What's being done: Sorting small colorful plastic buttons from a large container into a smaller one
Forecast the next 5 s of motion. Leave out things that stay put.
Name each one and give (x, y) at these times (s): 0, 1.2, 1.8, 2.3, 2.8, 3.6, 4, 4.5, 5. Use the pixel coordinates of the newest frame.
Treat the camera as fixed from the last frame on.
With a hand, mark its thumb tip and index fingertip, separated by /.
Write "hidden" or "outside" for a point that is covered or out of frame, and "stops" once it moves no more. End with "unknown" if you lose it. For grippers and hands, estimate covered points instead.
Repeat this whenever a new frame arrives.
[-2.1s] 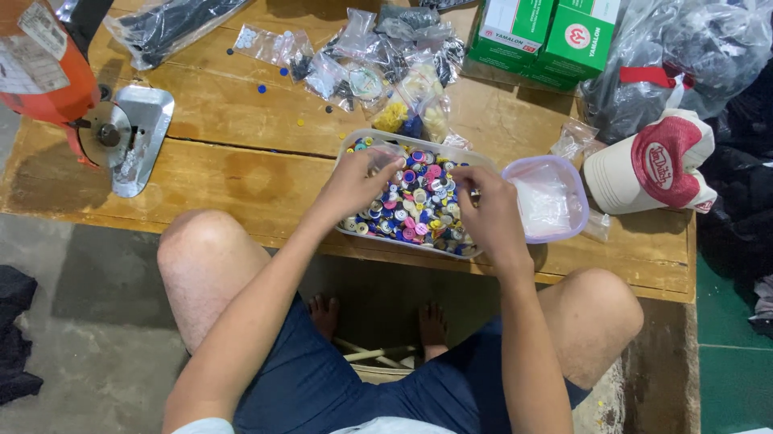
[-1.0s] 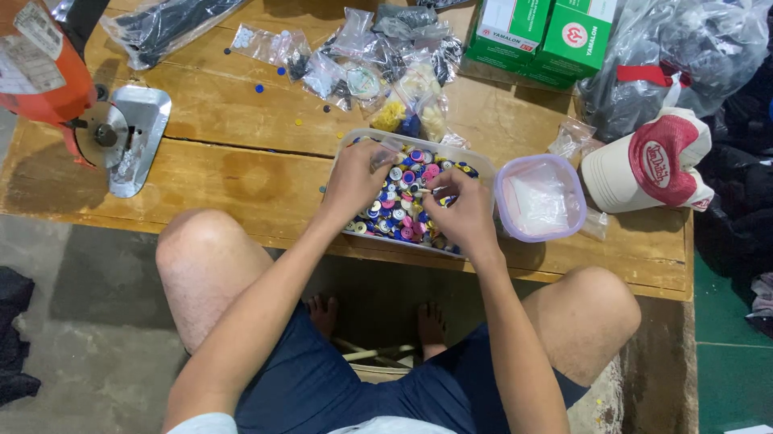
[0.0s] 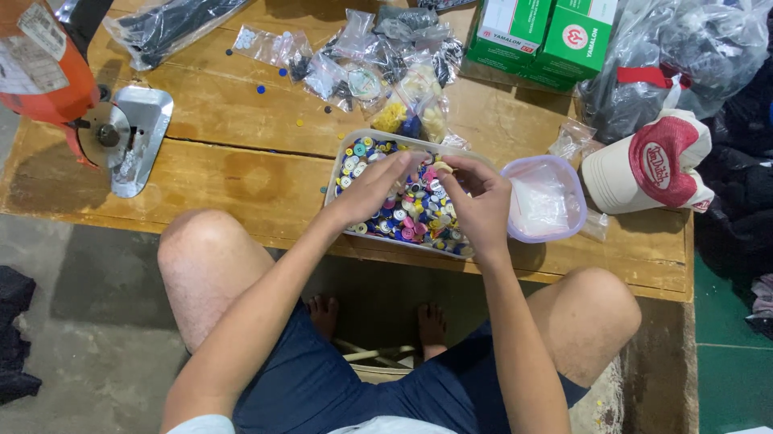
small clear bag of cream buttons: (409, 164) (365, 134) (384, 157) (391, 171) (408, 204) (400, 197) (394, 179) (410, 183) (392, 169)
left hand: (405, 152)/(426, 161) (370, 125)/(377, 123) (404, 161)/(402, 145) (402, 191)/(403, 160) (411, 229)/(424, 191) (407, 212)/(410, 198) (412, 184)/(415, 180) (431, 191)/(428, 176) (416, 176)/(408, 163)
right hand: (438, 171)/(444, 155) (427, 214)/(423, 201) (416, 198)/(424, 182) (449, 187)/(441, 175) (434, 202)/(419, 189) (430, 207)/(429, 191) (414, 190)/(413, 181) (432, 174)/(434, 167) (477, 171)/(467, 160)

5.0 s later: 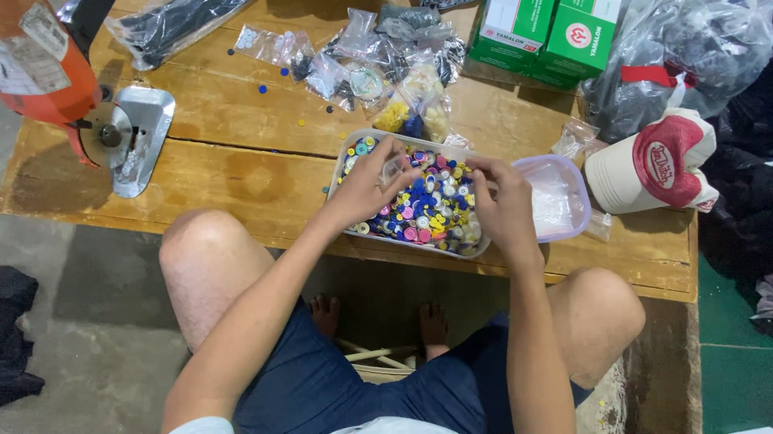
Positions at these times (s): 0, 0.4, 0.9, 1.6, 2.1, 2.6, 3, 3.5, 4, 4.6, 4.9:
small clear bag of cream buttons: (393, 170) (384, 162) (389, 168) (405, 187) (363, 138) (345, 125) (373, 159) (399, 175) (380, 164) (389, 182) (392, 184)
left hand: (417, 177)/(409, 164) (406, 156)/(396, 174) (418, 171)/(409, 168) (426, 214)/(420, 182) (387, 133)/(389, 134) (351, 116)/(351, 119) (380, 167)/(377, 163) (402, 169)/(414, 170) (390, 163)/(397, 156) (405, 186)/(412, 179) (419, 194)/(421, 187)
right hand: (478, 172)/(468, 161) (469, 203)/(465, 189) (450, 188)/(454, 174) (443, 169)/(442, 152) (427, 182)/(423, 163) (382, 210)/(381, 213) (442, 202)/(439, 197) (444, 182)/(431, 177) (438, 188)/(429, 180) (417, 189)/(414, 183) (438, 172)/(434, 164)

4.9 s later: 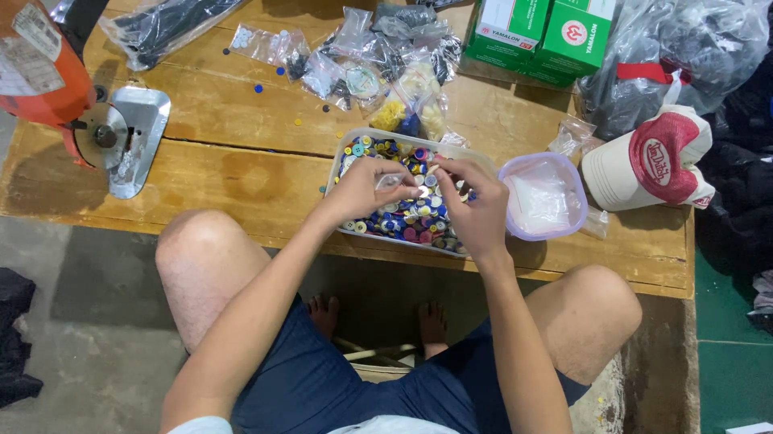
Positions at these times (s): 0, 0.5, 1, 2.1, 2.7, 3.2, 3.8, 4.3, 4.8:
small clear bag of cream buttons: (390, 182) (397, 191) (409, 183) (434, 171) (422, 175) (424, 175) (407, 183) (436, 166) (427, 169)
left hand: (417, 192)/(419, 185) (413, 212)/(417, 193) (421, 206)/(422, 176) (380, 179)/(402, 145) (383, 185)/(383, 174) (423, 172)/(431, 154) (418, 185)/(421, 168) (373, 205)/(376, 197) (369, 207)/(375, 201)
right hand: (436, 169)/(432, 161) (402, 200)/(397, 186) (426, 175)/(432, 178) (445, 167)/(451, 168) (430, 175)/(436, 174) (429, 184)/(426, 164) (416, 191)/(419, 173) (435, 173)/(446, 165) (432, 176)/(439, 168)

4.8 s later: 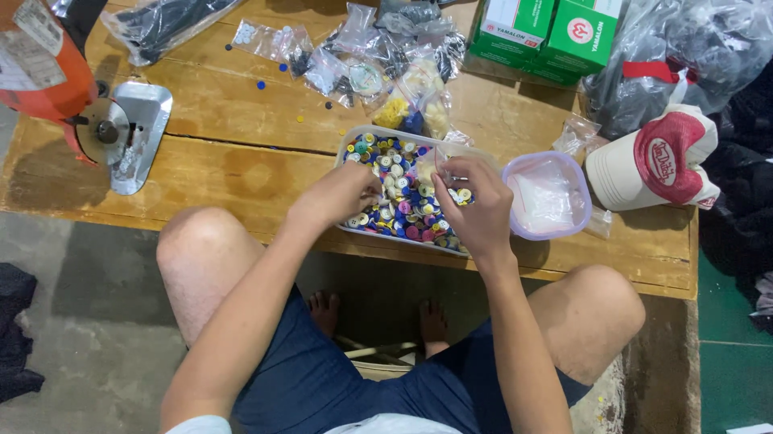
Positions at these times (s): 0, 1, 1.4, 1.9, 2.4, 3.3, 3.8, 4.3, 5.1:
small clear bag of cream buttons: (431, 168) (421, 172) (421, 172) (421, 185) (426, 188) (420, 178) (421, 185) (413, 179) (429, 110)
left hand: (372, 205)/(377, 199) (363, 224)/(372, 215) (373, 198)/(381, 196) (410, 178)/(434, 170) (423, 179)/(438, 174) (427, 199)/(430, 167) (427, 180)/(432, 177) (415, 162)/(424, 164) (413, 177)/(412, 173)
right hand: (435, 174)/(443, 166) (429, 178)/(426, 172) (429, 179)/(425, 173) (431, 180)/(422, 171) (436, 183)/(439, 168) (446, 175)/(448, 169) (438, 171)/(447, 156) (436, 173)/(435, 163) (453, 93)/(454, 91)

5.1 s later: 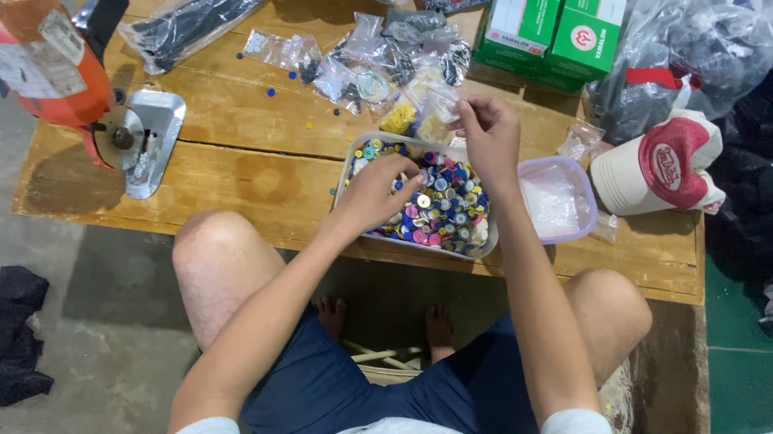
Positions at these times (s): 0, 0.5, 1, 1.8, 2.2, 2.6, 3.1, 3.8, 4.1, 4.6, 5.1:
small clear zip bag: hidden hidden hidden (441, 179) (435, 164) (415, 205) (421, 193) (423, 199) (417, 202) (388, 150) (387, 155)
left hand: (421, 182)/(420, 178) (424, 202)/(422, 197) (425, 201)/(423, 196) (435, 179)/(441, 166) (411, 153)/(416, 156) (438, 177)/(451, 191) (431, 173)/(444, 179) (434, 196)/(443, 187) (426, 190)/(436, 186) (398, 148)/(402, 132) (410, 156)/(394, 142)
right hand: (460, 101)/(461, 99) (437, 111)/(437, 106) (519, 175)/(541, 185) (458, 170)/(448, 162) (463, 169)/(463, 164) (435, 186)/(435, 171) (436, 187)/(439, 182) (430, 206)/(431, 203) (424, 206)/(418, 189) (424, 207)/(422, 198) (436, 188)/(433, 169)

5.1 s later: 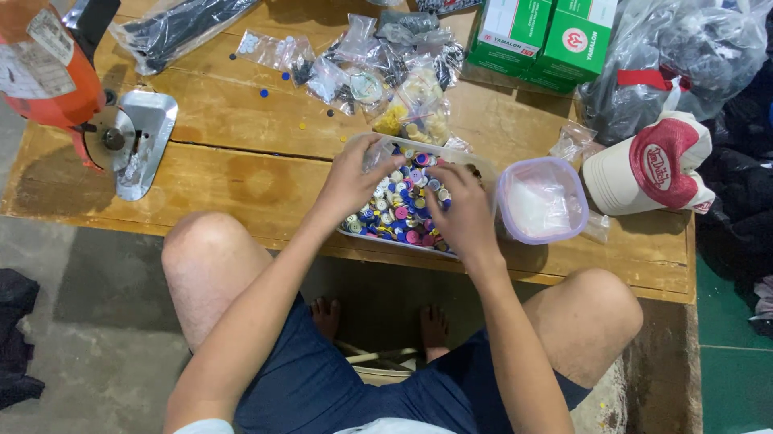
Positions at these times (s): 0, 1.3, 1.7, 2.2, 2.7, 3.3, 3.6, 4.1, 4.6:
small clear zip bag: (379, 156) (391, 171) (397, 167) (397, 168) (388, 160) (408, 174) (410, 168) (385, 173) (384, 174)
left hand: (402, 156)/(387, 142) (395, 181)/(395, 169) (408, 177)/(410, 163) (416, 171)/(417, 163) (409, 165)/(409, 151) (428, 181)/(430, 159) (424, 177)/(425, 153) (396, 195)/(389, 168) (389, 188)/(394, 183)
right hand: (428, 188)/(425, 169) (415, 191)/(413, 181) (429, 179)/(425, 163) (421, 176)/(419, 164) (426, 176)/(428, 158) (435, 168)/(443, 156) (436, 169)/(431, 159) (422, 193)/(419, 178) (408, 195)/(405, 180)

